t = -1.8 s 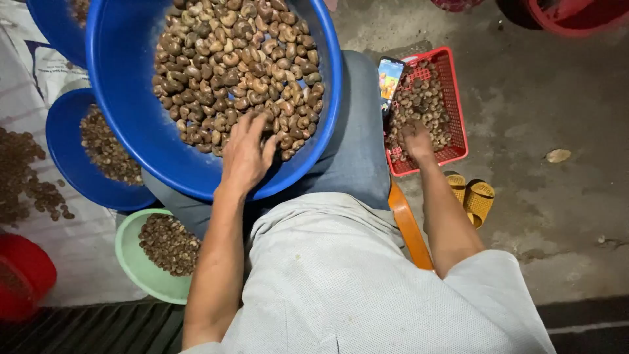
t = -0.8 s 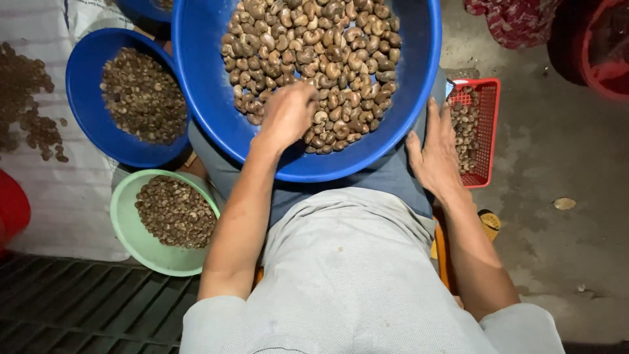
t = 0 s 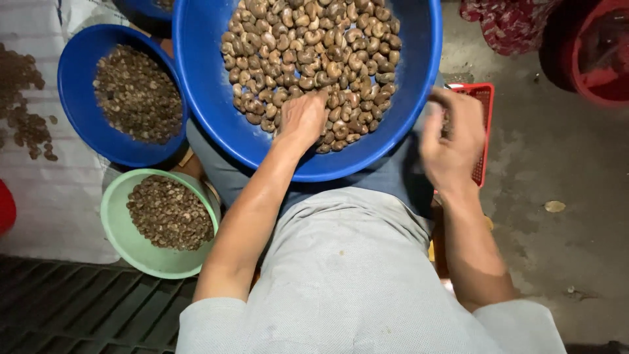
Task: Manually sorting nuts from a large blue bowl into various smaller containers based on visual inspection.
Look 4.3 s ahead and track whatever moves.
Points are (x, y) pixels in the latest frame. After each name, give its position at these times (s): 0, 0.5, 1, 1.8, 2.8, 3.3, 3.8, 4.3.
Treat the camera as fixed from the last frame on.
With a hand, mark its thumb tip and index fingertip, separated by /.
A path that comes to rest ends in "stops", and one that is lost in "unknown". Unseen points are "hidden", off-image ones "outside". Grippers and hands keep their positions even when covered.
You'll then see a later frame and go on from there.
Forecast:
left hand: (326, 110)/(322, 107) (309, 103)/(299, 114) (302, 105)/(296, 112) (257, 67)/(272, 82) (305, 98)/(307, 89) (304, 91)/(307, 86) (306, 89)/(308, 88) (265, 101)/(271, 98)
right hand: (434, 105)/(427, 91) (311, 87)/(314, 82) (311, 90)/(315, 84) (311, 92)/(313, 87) (334, 87)/(333, 80) (336, 92)/(331, 74) (337, 90)/(333, 80) (316, 117)/(308, 94)

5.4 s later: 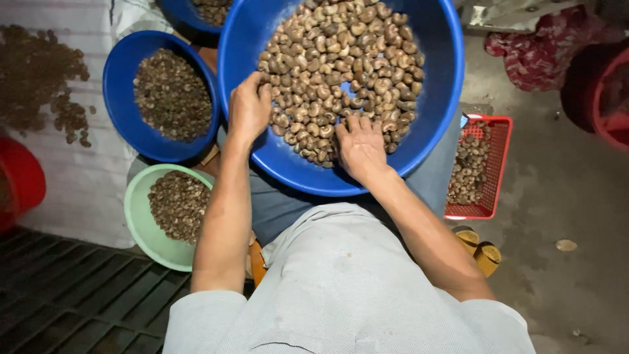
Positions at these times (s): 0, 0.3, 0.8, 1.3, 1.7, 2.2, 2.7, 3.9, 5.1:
handful of brown cashew nuts: hidden hidden (276, 97) (272, 109) (259, 110) (236, 112) hidden (261, 126) (381, 143)
left hand: (265, 89)/(270, 82) (276, 83)/(276, 68) (274, 74)/(282, 72) (273, 91)/(279, 86) (298, 102)/(288, 95) (222, 84)/(241, 90) (286, 117)/(283, 108) (254, 99)/(264, 102) (294, 118)/(296, 111)
right hand: (343, 146)/(342, 134) (341, 140)/(343, 127) (339, 144)/(343, 130) (339, 141)/(345, 128) (335, 142)/(345, 133) (305, 143)/(293, 124) (314, 121)/(320, 111) (298, 140)/(295, 135) (386, 114)/(362, 126)

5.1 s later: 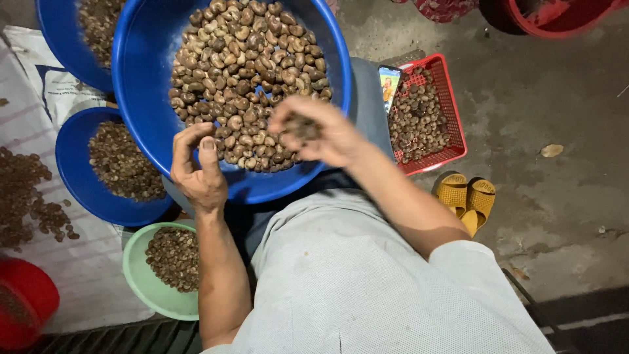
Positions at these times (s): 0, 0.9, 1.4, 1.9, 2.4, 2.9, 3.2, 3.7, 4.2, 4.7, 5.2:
left hand: (207, 136)/(210, 128) (240, 158)/(240, 150) (266, 162)/(262, 155) (280, 140)/(277, 128) (249, 149)/(249, 140) (274, 153)/(275, 136) (271, 148)/(271, 144) (270, 128)/(272, 111) (269, 114)/(276, 103) (267, 111)/(264, 102) (235, 137)/(234, 125)
right hand: (292, 97)/(277, 117) (433, 111)/(446, 110) (401, 76)/(402, 60) (314, 108)/(307, 101) (297, 138)/(301, 141) (296, 153)/(302, 140) (294, 152)/(298, 140) (299, 43)/(295, 62) (285, 78)/(289, 82) (301, 135)/(294, 129) (284, 139)/(283, 137)

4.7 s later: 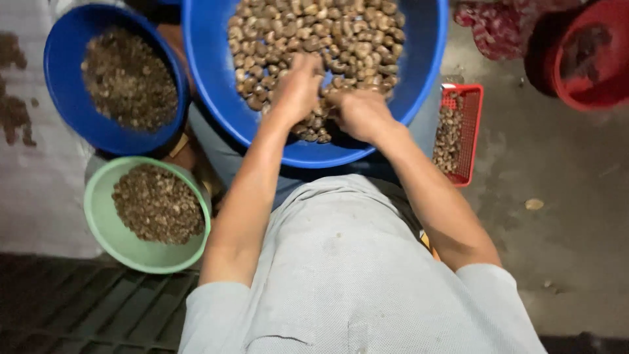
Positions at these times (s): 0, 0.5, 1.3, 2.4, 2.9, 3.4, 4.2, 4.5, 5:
handful of brown cashew nuts: hidden (273, 104) (272, 104) hidden hidden hidden hidden hidden (301, 125)
left hand: (317, 82)/(318, 71) (284, 97)/(285, 84) (272, 94)/(273, 83) (342, 108)/(343, 103) (344, 103)/(343, 95) (347, 93)/(359, 76) (374, 113)/(374, 101) (367, 115)/(376, 108) (307, 107)/(319, 101)
right hand: (344, 118)/(339, 110) (315, 117)/(315, 114) (315, 110)/(312, 119) (451, 43)/(437, 43) (440, 45)/(429, 41) (435, 44)/(426, 40) (437, 44)/(428, 38) (428, 46)/(423, 39) (400, 50)/(394, 48)

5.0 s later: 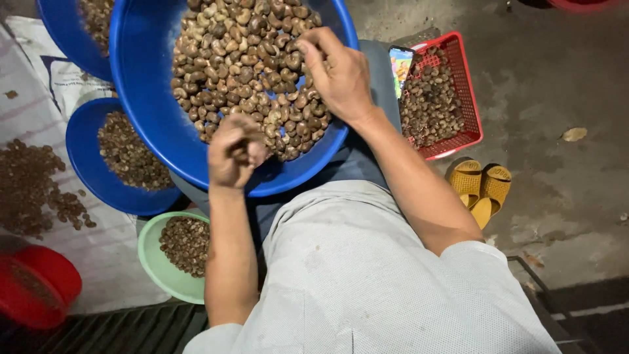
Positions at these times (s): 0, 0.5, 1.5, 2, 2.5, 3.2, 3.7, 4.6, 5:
handful of brown cashew nuts: (242, 150) (225, 149) hidden hidden hidden (211, 156) (252, 147) (440, 93) hidden
left hand: (241, 132)/(250, 123) (218, 131)/(227, 133) (278, 147)/(283, 141) (278, 151)/(275, 143) (273, 155)/(269, 149) (198, 136)/(214, 135) (231, 127)/(239, 132) (270, 152)/(268, 142) (281, 155)/(277, 144)
right hand: (303, 45)/(301, 44) (290, 122)/(275, 112) (290, 111)/(295, 108) (293, 129)/(296, 133) (288, 136)/(292, 138) (254, 136)/(272, 146) (246, 118)/(241, 134) (452, 67)/(437, 73) (459, 116)/(456, 121)

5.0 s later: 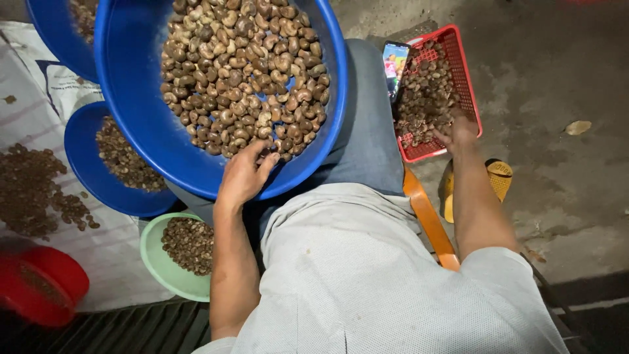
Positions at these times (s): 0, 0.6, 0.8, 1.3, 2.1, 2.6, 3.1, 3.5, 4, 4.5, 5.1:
left hand: (271, 154)/(267, 143) (269, 164)/(271, 146) (271, 168)/(271, 144) (272, 162)/(270, 143) (259, 150)/(261, 150) (244, 151)/(251, 137) (251, 152)/(256, 154) (260, 149)/(259, 139) (216, 133)/(225, 125) (249, 154)/(249, 151) (251, 165)/(240, 166)
right hand: (454, 108)/(452, 113) (476, 64)/(464, 59) (480, 45)/(476, 33) (426, 39)/(424, 21) (293, 144)/(290, 139) (288, 152)/(292, 143) (273, 156)/(292, 145) (243, 107)/(255, 119) (294, 145)/(299, 140) (258, 134)/(268, 129) (246, 80)/(255, 103)

